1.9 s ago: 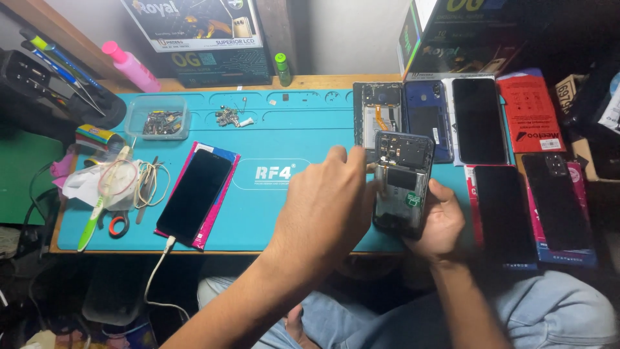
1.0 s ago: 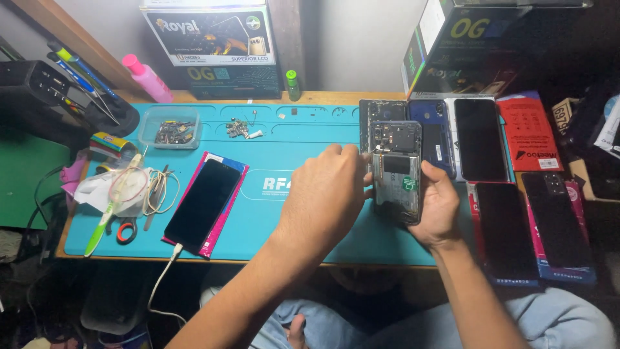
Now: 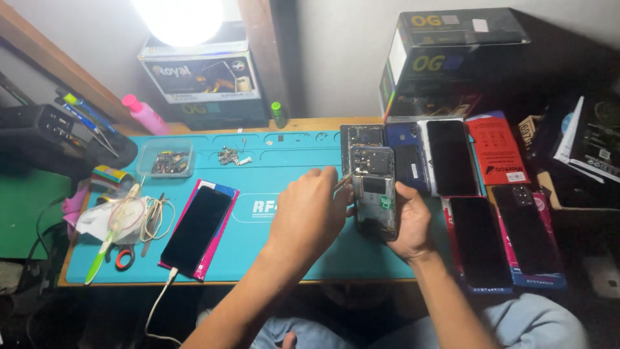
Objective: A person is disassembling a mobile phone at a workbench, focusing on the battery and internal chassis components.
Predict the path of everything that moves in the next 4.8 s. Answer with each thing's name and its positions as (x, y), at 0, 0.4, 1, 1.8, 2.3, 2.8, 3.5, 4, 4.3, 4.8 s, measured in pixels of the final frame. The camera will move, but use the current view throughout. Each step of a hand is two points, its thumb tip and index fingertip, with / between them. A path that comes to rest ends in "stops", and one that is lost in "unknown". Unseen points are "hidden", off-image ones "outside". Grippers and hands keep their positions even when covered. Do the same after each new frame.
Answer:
small precision screwdriver: (342, 181) (344, 182) (298, 234) (332, 178) (340, 171) (346, 169) (345, 167) stops
left hand: (337, 195)/(331, 195) (339, 194)/(334, 194) (303, 228)/(292, 240) (331, 184)/(333, 178) (337, 176)/(339, 173) (337, 185)/(335, 186) (339, 183)/(330, 182) (339, 179)/(329, 180) (330, 186)/(330, 182) (303, 234)/(301, 234)
right hand: (397, 178)/(357, 172) (400, 177)/(358, 169) (407, 176)/(366, 162) (401, 175)/(363, 165) (401, 180)/(362, 171) (400, 181)/(360, 176) (398, 181)/(360, 176) (400, 184)/(362, 177) (397, 179)/(358, 172) (402, 181)/(362, 169)

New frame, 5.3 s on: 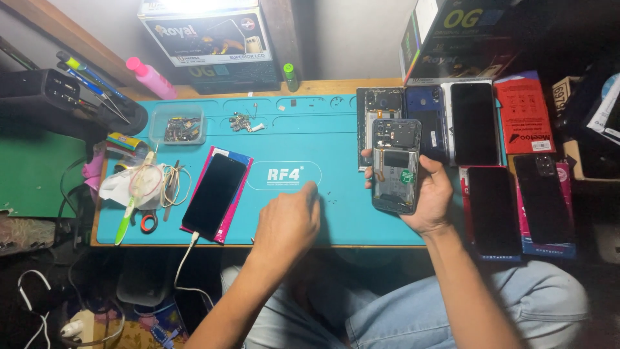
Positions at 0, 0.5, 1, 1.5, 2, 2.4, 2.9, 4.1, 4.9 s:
small precision screwdriver: (356, 140) (354, 141) (360, 135) (359, 134) (360, 137) (359, 135) (357, 138) (367, 128) (375, 133)
left hand: (312, 204)/(311, 199) (350, 150)/(352, 148) (348, 152)/(354, 142) (349, 153)/(345, 149) (357, 152)/(346, 148) (352, 156)/(344, 150) (352, 153)/(344, 149) (358, 138)/(359, 134) (364, 140)/(367, 133)

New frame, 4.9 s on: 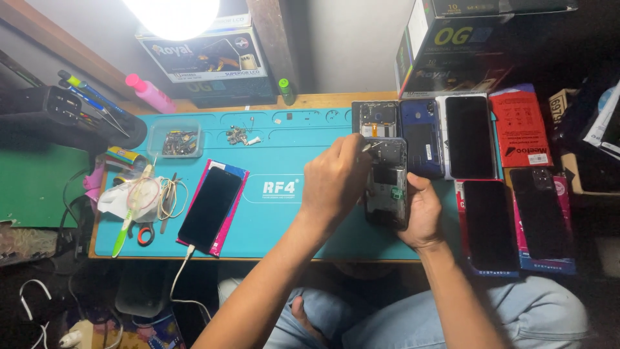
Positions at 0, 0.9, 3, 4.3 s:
small precision screwdriver: (366, 147) (319, 174) hidden hidden
left hand: (355, 154)/(358, 148) (321, 185)/(317, 180) unknown
right hand: (410, 173)/(377, 161) (411, 168)/(371, 157) (413, 170)/(372, 158) (404, 180)/(379, 177)

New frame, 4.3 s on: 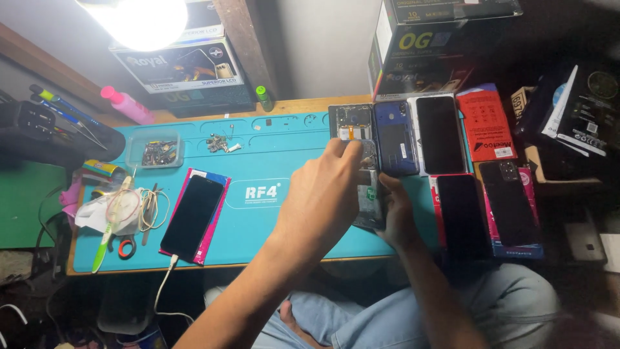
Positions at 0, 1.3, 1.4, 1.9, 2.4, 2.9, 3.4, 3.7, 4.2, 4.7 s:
small precision screwdriver: hidden (358, 165) (359, 165) (349, 168) (337, 172) (326, 175) (353, 160) (351, 161) (353, 155) hidden
left hand: (353, 176)/(351, 164) (355, 174)/(345, 168) (351, 175)/(348, 172) (292, 221)/(291, 200) (281, 219)/(283, 221) (322, 183)/(322, 181) (346, 169)/(348, 167) (345, 169)/(348, 167) (337, 171)/(347, 165) (339, 176)/(344, 164)
right hand: (381, 177)/(358, 175) (385, 180)/(366, 175) (380, 178)/(358, 172) (383, 171)/(344, 161) (381, 170)/(344, 161) (380, 170)/(346, 165) (384, 171)/(356, 170) (383, 172)/(355, 172) (389, 178)/(368, 177) (375, 187)/(360, 173)

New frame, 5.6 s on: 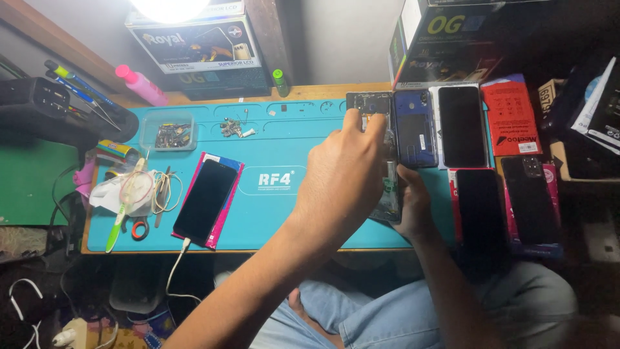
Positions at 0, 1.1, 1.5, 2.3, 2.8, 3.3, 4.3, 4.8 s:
small precision screwdriver: hidden hidden hidden hidden hidden (290, 190) (344, 145) (346, 142)
left hand: (373, 159)/(366, 144) (365, 158)/(364, 147) (366, 159)/(360, 149) (299, 211)/(300, 218) (296, 211)/(299, 215) (293, 208)/(291, 175) (337, 157)/(332, 164) (343, 156)/(331, 156)
right hand: (393, 178)/(377, 160) (397, 174)/(380, 167) (400, 169)/(378, 166) (401, 156)/(360, 148) (400, 154)/(361, 149) (400, 154)/(361, 150) (398, 165)/(359, 156) (400, 162)/(361, 155)

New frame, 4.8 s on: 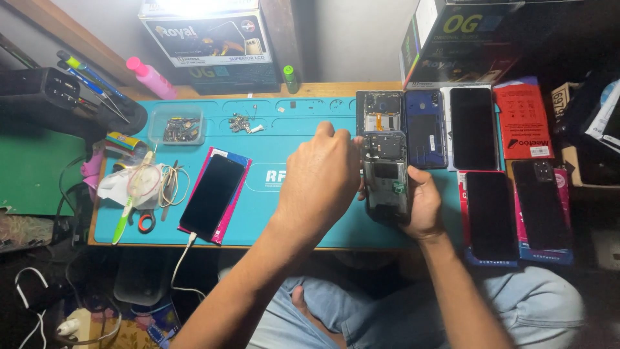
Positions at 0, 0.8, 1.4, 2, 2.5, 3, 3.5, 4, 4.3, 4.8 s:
small precision screwdriver: (357, 142) (357, 144) (354, 150) (342, 156) (362, 139) (323, 164) (294, 177) (363, 157) (364, 153) (366, 148)
left hand: (354, 156)/(342, 155) (355, 158)/(343, 149) (349, 163)/(338, 160) (349, 163)/(348, 156) (365, 143)/(363, 136) (333, 172)/(329, 173) (297, 196)/(299, 179) (358, 166)/(360, 162) (359, 162)/(361, 158) (360, 170)/(354, 159)
right hand: (411, 164)/(371, 156) (409, 163)/(371, 156) (412, 159)/(370, 152) (411, 163)/(373, 154) (409, 168)/(383, 159) (410, 160)/(367, 156) (412, 162)/(367, 154) (412, 167)/(379, 159) (409, 168)/(380, 158) (405, 169)/(373, 164)

